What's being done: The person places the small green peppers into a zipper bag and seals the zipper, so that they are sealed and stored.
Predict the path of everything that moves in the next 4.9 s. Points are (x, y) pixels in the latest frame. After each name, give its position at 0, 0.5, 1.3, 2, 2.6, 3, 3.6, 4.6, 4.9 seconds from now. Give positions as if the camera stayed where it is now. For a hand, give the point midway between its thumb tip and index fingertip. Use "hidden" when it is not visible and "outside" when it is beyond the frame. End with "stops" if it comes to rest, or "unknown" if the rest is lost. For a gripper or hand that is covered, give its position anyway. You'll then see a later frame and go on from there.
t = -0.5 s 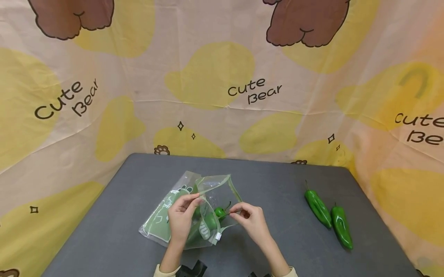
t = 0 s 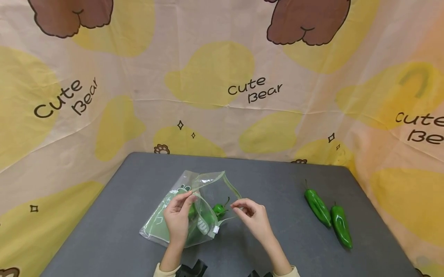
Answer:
right hand: (230, 209) (236, 204) (259, 196) (282, 193) (302, 194) (308, 195) (316, 199) (321, 203) (322, 205)

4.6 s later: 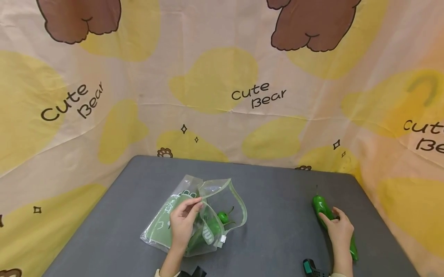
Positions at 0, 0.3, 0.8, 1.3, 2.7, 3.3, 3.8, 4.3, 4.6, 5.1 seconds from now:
green pepper: (324, 212) (325, 211) (324, 212) (322, 210) (313, 206) (312, 208) (309, 202) (310, 201) (307, 201) (307, 200)
right hand: (326, 212) (326, 213) (326, 217) (322, 214) (315, 207) (314, 207) (309, 203) (310, 203) (307, 204) (311, 201)

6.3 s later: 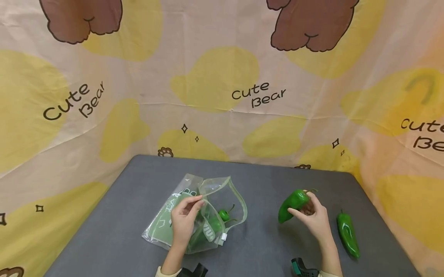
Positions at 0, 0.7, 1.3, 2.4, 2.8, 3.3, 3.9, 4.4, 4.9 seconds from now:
green pepper: (291, 204) (281, 205) (276, 206) (266, 206) (262, 206) (255, 208) (247, 210) (241, 212) (236, 214)
right hand: (292, 202) (283, 202) (280, 202) (268, 205) (266, 204) (260, 206) (252, 211) (245, 213) (241, 215)

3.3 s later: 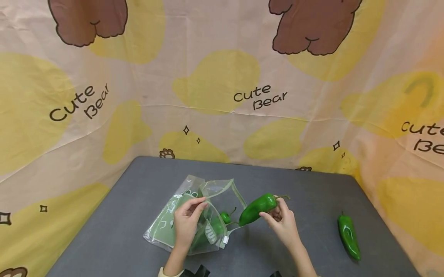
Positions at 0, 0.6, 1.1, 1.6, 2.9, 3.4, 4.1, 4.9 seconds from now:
green pepper: (257, 208) (249, 210) (243, 212) (238, 214) (225, 218) (213, 215) stops
right hand: (262, 207) (254, 212) (247, 214) (242, 216) (235, 218) (237, 222) (239, 221) (261, 210)

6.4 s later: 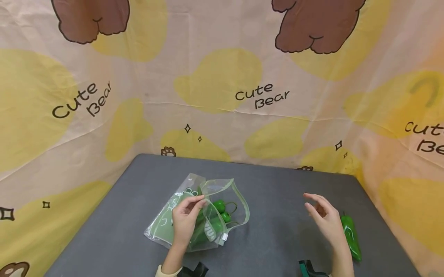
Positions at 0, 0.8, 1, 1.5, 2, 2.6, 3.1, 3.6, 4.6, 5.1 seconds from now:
green pepper: (352, 236) (352, 236) (352, 236) (352, 236) (352, 236) (352, 236) (349, 236) (345, 235) (335, 222) (329, 219)
right hand: (304, 201) (331, 204) (338, 207) (347, 210) (351, 211) (352, 226) (347, 226) (343, 234) (334, 221) (329, 221)

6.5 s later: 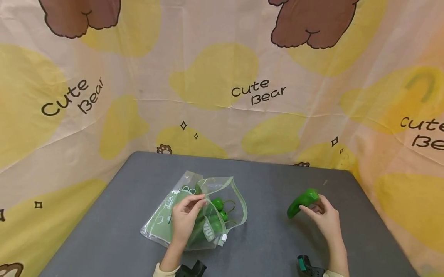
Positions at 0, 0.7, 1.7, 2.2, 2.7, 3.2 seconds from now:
green pepper: (302, 201) (291, 198) (280, 197) (271, 200) (259, 202) (248, 206)
right hand: (304, 203) (295, 200) (282, 200) (273, 205) (260, 206) (249, 209)

